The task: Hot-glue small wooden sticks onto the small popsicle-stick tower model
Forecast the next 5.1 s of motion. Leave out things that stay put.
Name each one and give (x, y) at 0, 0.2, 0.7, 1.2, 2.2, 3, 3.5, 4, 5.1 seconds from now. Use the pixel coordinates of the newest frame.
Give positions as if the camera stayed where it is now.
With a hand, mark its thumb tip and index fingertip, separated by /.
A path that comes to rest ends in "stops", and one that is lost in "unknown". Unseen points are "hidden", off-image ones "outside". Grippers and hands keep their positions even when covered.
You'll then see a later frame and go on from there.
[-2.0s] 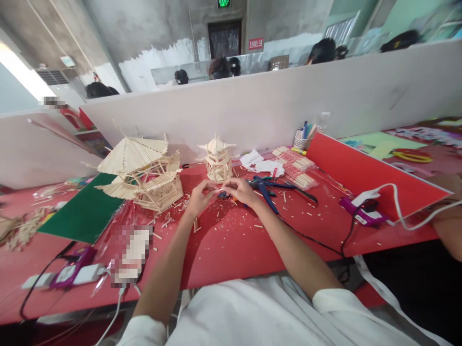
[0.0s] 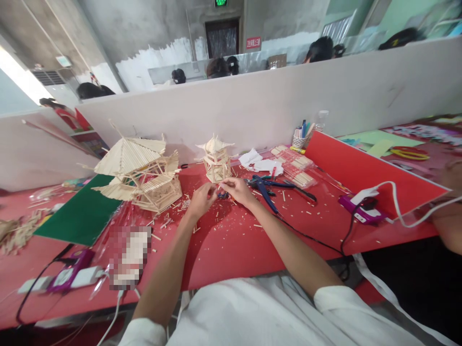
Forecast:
left hand: (215, 192)/(216, 193) (216, 190)/(216, 192) (217, 189)/(216, 191) (216, 191)/(218, 193) (215, 190)/(215, 193) (216, 191)/(217, 193) (217, 188)/(216, 191) (213, 188)/(213, 190) (212, 207)/(217, 208)
right hand: (219, 185)/(219, 186) (219, 186)/(219, 187) (218, 185)/(217, 186) (217, 188)/(218, 189) (217, 188)/(216, 190) (217, 188)/(217, 189) (218, 186)/(219, 189) (218, 193)/(216, 194) (224, 210)/(222, 212)

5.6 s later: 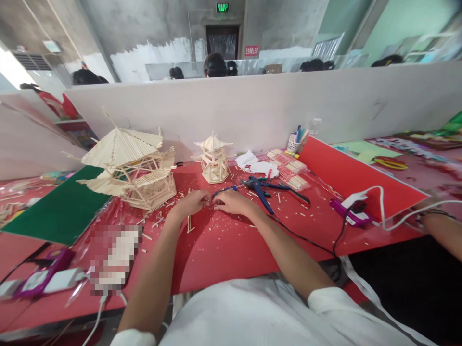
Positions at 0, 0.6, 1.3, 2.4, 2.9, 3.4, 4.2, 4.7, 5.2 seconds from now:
blue-handled cutting pliers: (258, 188) (258, 188) (258, 188) (258, 188) (259, 184) (243, 184) (209, 185) stops
small wooden stick: hidden (211, 196) (205, 191) (209, 189) (208, 184) (203, 177) (200, 175) stops
left hand: (204, 203)/(209, 205) (211, 194)/(209, 195) (205, 190)/(205, 187) (213, 190)/(208, 189) (210, 184)/(207, 190) (205, 177)/(204, 184) (202, 176)/(202, 184) stops
right hand: (217, 207)/(213, 207) (214, 206)/(212, 203) (215, 194)/(214, 198) (250, 193)/(258, 180) (257, 188)/(261, 183) unknown

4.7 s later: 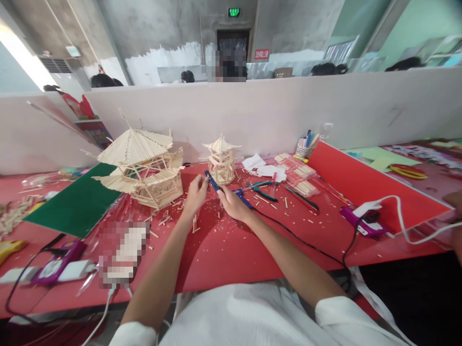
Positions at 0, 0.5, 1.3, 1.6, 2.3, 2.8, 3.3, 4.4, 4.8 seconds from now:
blue-handled cutting pliers: (215, 185) (215, 186) (213, 186) (214, 186) (212, 186) (217, 182) (235, 173) (232, 175) (220, 182)
small wooden stick: (206, 177) (205, 177) hidden hidden hidden (210, 179) (219, 186) (219, 185) (209, 177)
left hand: (208, 178)/(208, 185) (208, 179)/(207, 186) (207, 182)/(210, 184) (206, 183)/(210, 184) (206, 183)/(209, 185) (211, 181)/(210, 188) (221, 188)/(220, 194) (221, 186)/(220, 190) (209, 179)/(210, 181)
right hand: (218, 191)/(213, 191) (218, 191)/(213, 193) (218, 193)/(214, 193) (217, 193)/(214, 194) (216, 193)/(213, 196) (221, 185)/(216, 193) (222, 183)/(223, 176) (222, 184)/(224, 182) (219, 184)/(218, 191)

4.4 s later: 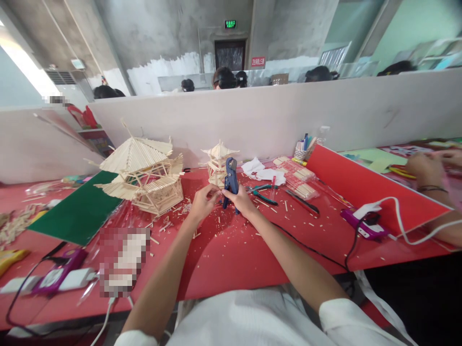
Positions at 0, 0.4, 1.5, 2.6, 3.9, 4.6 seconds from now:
blue-handled cutting pliers: (231, 180) (219, 187) (217, 197) (216, 196) (216, 191) (216, 191)
small wooden stick: (219, 190) (208, 182) hidden (206, 182) stops
left hand: (220, 191)/(219, 195) (209, 185)/(209, 186) (208, 192)/(213, 189) (204, 185)/(207, 185) (204, 183)/(204, 183) (203, 183)/(203, 184)
right hand: (222, 189)/(224, 187) (219, 189)/(218, 196) (218, 191)/(210, 203) (216, 192)/(208, 202) (214, 196)/(217, 205) (213, 196)/(217, 205)

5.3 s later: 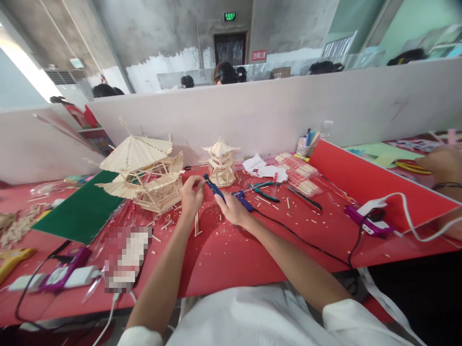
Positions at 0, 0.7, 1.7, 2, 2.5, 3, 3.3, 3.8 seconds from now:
blue-handled cutting pliers: (215, 188) (225, 177) (260, 193) (264, 195) stops
small wooden stick: (204, 181) (204, 180) (219, 199) (220, 187) (219, 191) (218, 193) (217, 192) (219, 186)
left hand: (203, 182)/(204, 183) (206, 179)/(202, 182) (218, 201)/(219, 200) (219, 192)/(218, 190) (221, 192)/(218, 190) (217, 197)/(219, 193) (216, 198)/(218, 194) (216, 192)/(217, 189)
right hand: (215, 195)/(217, 203) (225, 186)/(223, 180) (258, 195)/(256, 188) (226, 197)/(223, 188) (220, 194)/(220, 196) (221, 196)/(219, 196) (220, 197)/(218, 196) (222, 191)/(221, 188)

